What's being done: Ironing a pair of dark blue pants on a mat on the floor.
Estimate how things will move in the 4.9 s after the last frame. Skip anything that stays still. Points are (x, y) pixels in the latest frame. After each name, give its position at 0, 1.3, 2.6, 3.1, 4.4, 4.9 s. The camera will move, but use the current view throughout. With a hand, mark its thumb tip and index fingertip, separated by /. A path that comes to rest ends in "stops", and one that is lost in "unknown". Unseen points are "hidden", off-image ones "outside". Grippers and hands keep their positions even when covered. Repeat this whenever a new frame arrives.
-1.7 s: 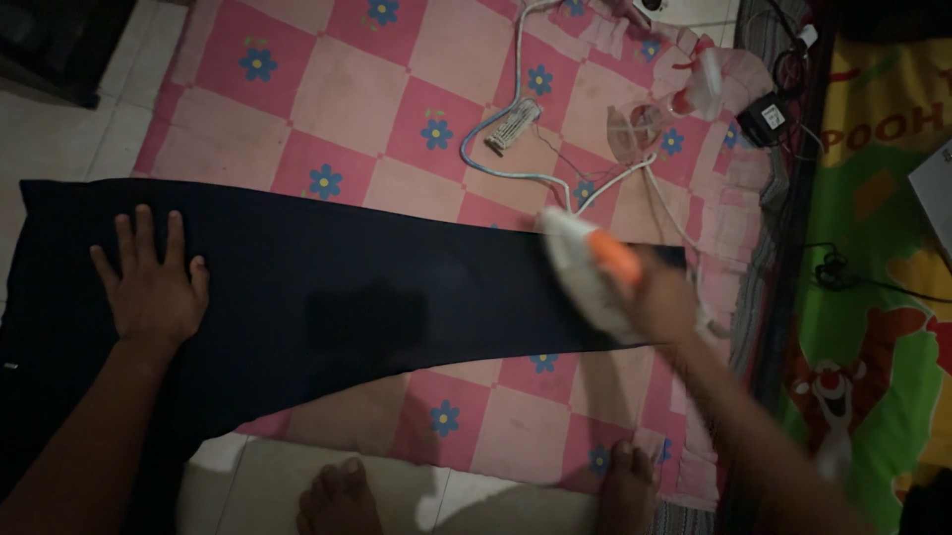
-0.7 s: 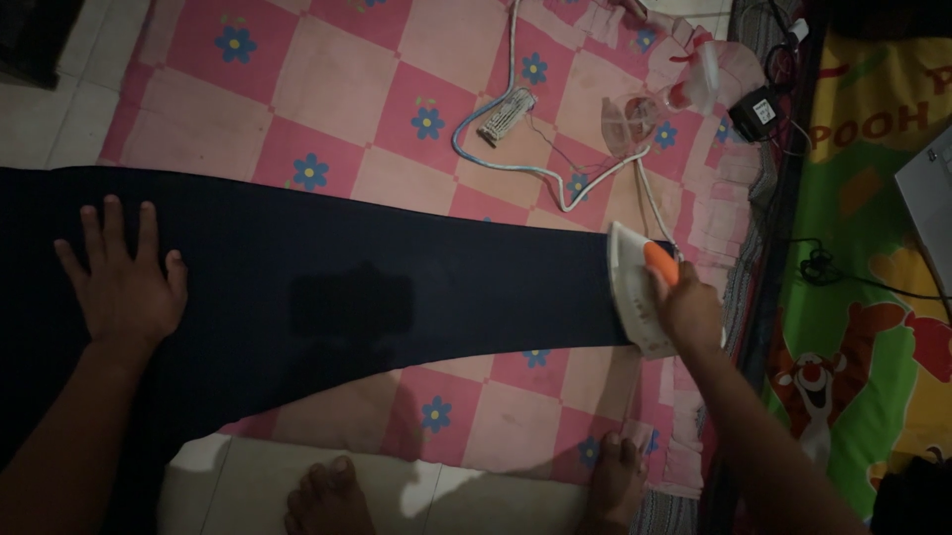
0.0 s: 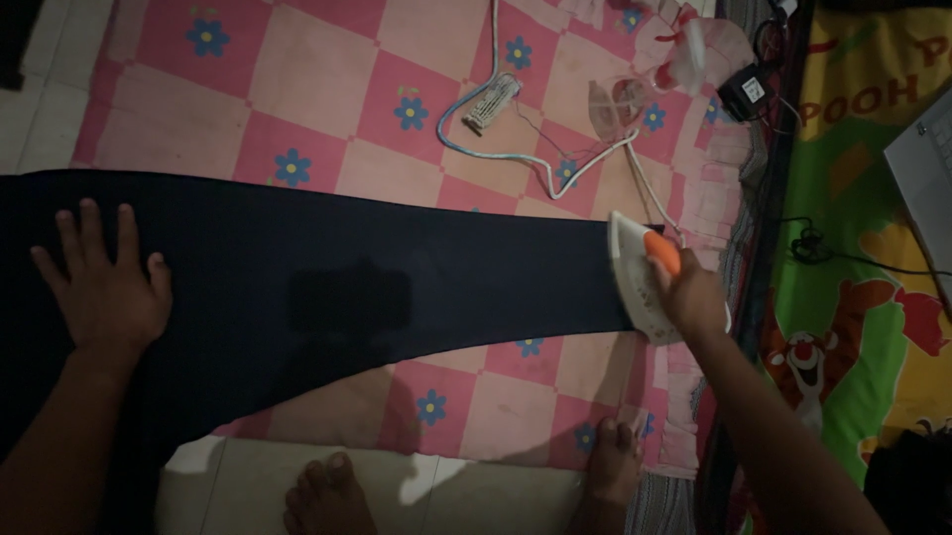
white and orange iron: (647, 276) (641, 276) (604, 261) (555, 251) (493, 219) (447, 253)
right hand: (651, 258)/(679, 260) (657, 253)/(665, 261) (604, 267)/(627, 238) (546, 252)/(564, 232) (483, 228)/(509, 210) (441, 256)/(463, 210)

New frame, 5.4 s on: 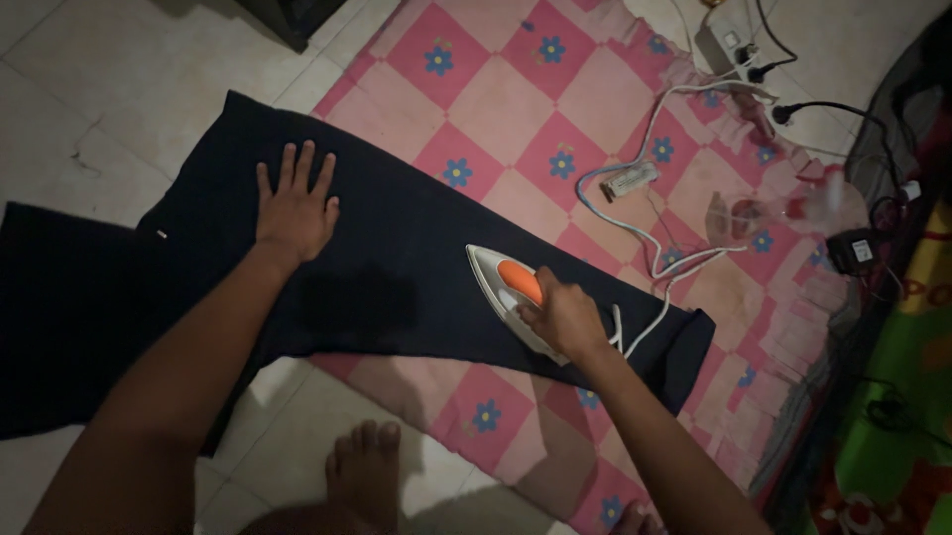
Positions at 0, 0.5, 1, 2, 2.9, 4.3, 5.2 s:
white and orange iron: (516, 299) (510, 307) (533, 299) (525, 323) (524, 326) (508, 283) (605, 306)
dark blue pants: (357, 260) (357, 260) (357, 260) (357, 260) (357, 260) (357, 260) (383, 228)
left hand: (335, 200)/(328, 154) (338, 204)/(330, 158) (337, 205)/(329, 157) (339, 199)/(331, 154) (339, 202)/(332, 156) (337, 197)/(328, 149) (544, 326)/(555, 303)
right hand: (517, 312)/(536, 287) (523, 321)/(537, 298) (538, 312)/(559, 295) (529, 340)/(535, 347) (538, 339)/(540, 340) (489, 292)/(504, 299) (722, 408)/(739, 416)

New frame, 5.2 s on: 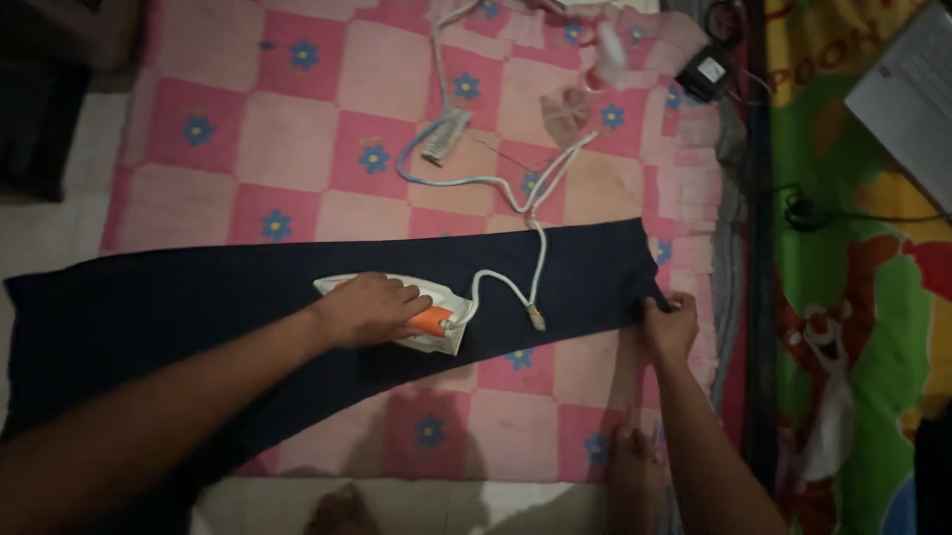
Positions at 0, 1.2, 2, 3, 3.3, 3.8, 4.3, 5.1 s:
white and orange iron: (402, 311) (271, 183) (162, 39) (195, 89) stops
dark blue pants: (260, 320) (234, 364) (252, 363) (238, 362) (247, 339) (180, 269) (143, 218) (265, 353)
left hand: (417, 336)/(419, 308) (105, 324)/(82, 298) (99, 332)/(80, 280) outside outside (286, 508)/(276, 489) (366, 498)/(354, 483) (61, 530)/(86, 483)
right hand: (650, 300)/(670, 297) (375, 196)/(377, 165) (280, 96)/(289, 71) (597, 262)/(594, 237) (626, 241)/(618, 224) (657, 166)/(646, 155) (692, 202)/(679, 183) (665, 305)/(646, 284)

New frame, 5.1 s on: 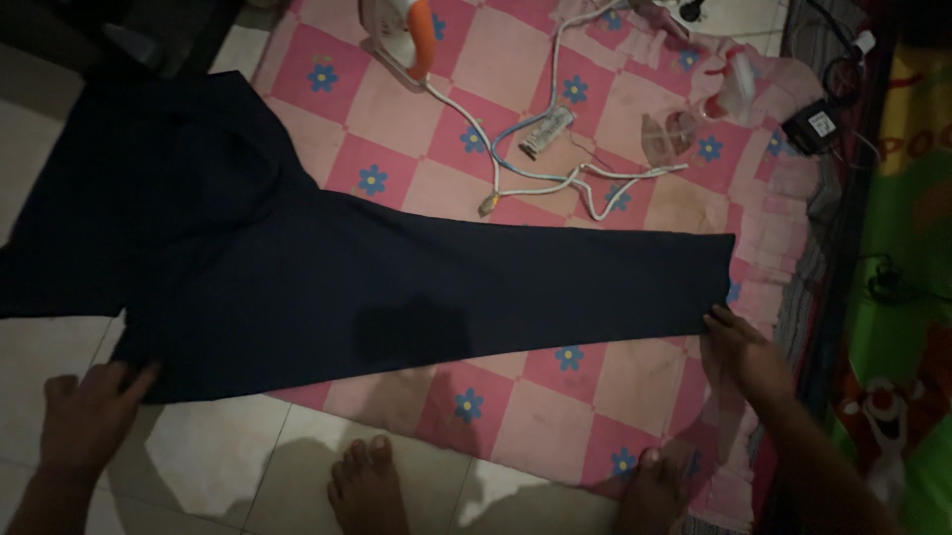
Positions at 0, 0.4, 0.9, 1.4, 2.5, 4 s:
dark blue pants: (327, 290) (319, 291) (338, 300) (322, 302) (303, 298) (334, 298)
left hand: (123, 401)/(151, 365) (140, 420)/(147, 367) (147, 349)/(110, 371) (131, 358)/(105, 358) (92, 372)/(80, 352) (321, 275)/(306, 230)
right hand: (723, 341)/(708, 316) (730, 339)/(730, 318) (702, 256)/(725, 232) (711, 244)/(719, 239) (654, 271)/(669, 239) (647, 244)/(665, 214)

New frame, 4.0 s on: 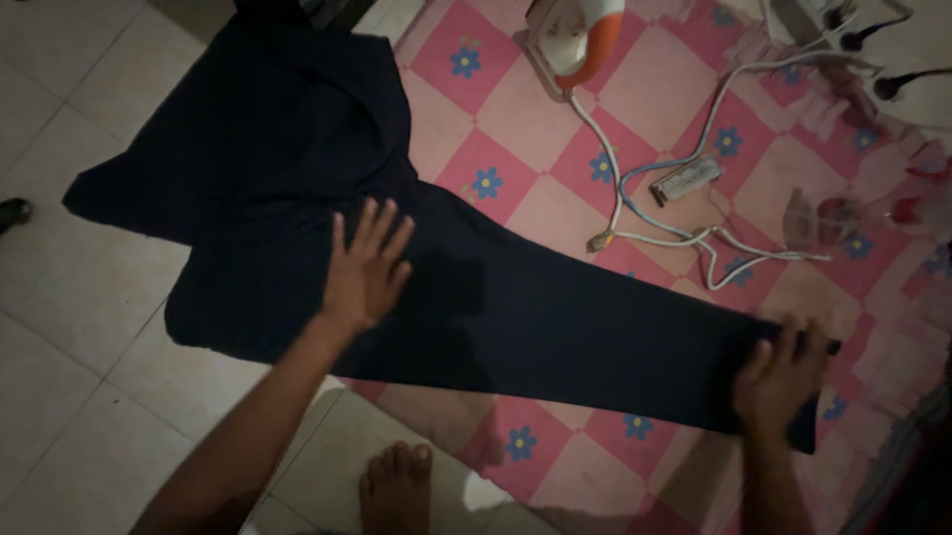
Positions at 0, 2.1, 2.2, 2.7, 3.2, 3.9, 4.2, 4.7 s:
white and orange iron: (574, 39) hidden hidden (808, 403) (766, 395) (782, 388) (784, 391) (804, 378)
clear pink spray bottle: (870, 214) (870, 214) (870, 214) (870, 214) (870, 214) (870, 214) (870, 214) (799, 185)
left hand: (411, 267)/(411, 220) (466, 324)/(496, 276) (478, 352)/(506, 309) (502, 377)/(530, 343) (505, 364)/(530, 323) (640, 304)/(670, 264) (905, 283)/(937, 194) (929, 213)/outside

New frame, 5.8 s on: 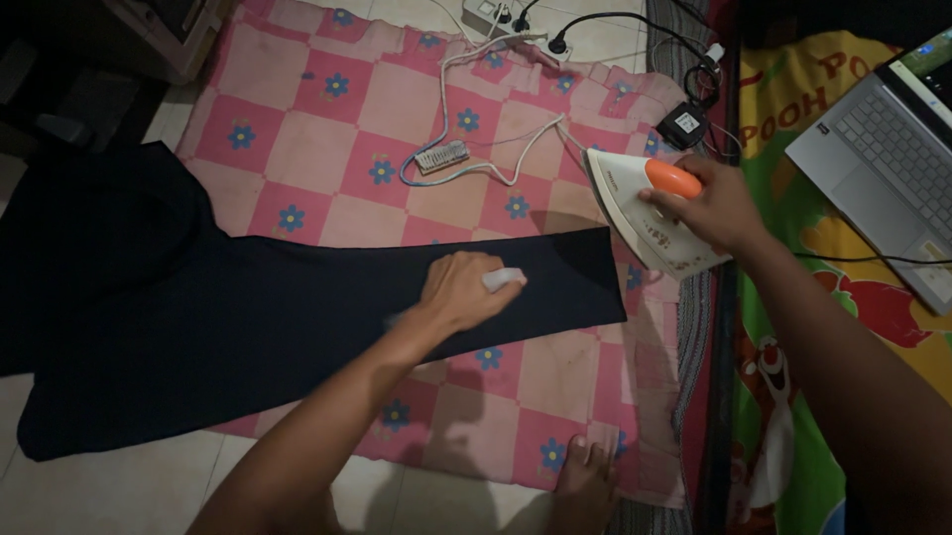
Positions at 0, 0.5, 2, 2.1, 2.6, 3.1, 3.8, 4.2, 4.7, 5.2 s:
white and orange iron: (654, 210) (636, 208) hidden (570, 217) (582, 232) (605, 243) (566, 299) (571, 285) (588, 290) (604, 269)
clear pink spray bottle: (461, 294) (449, 296) (99, 413) (123, 397) (315, 296) (326, 164) (345, 155) stops
left hand: (521, 283)/(500, 284) (504, 283)/(481, 288) (135, 394)/(107, 407) (159, 374)/(139, 398) (344, 300)/(334, 293) (341, 154)/(332, 124) (401, 371)/(418, 347) (404, 394)/(419, 367) (398, 391)/(414, 362) (310, 306)/(306, 268)
right hand: (643, 200)/(661, 188) (624, 198)/(640, 187) unknown

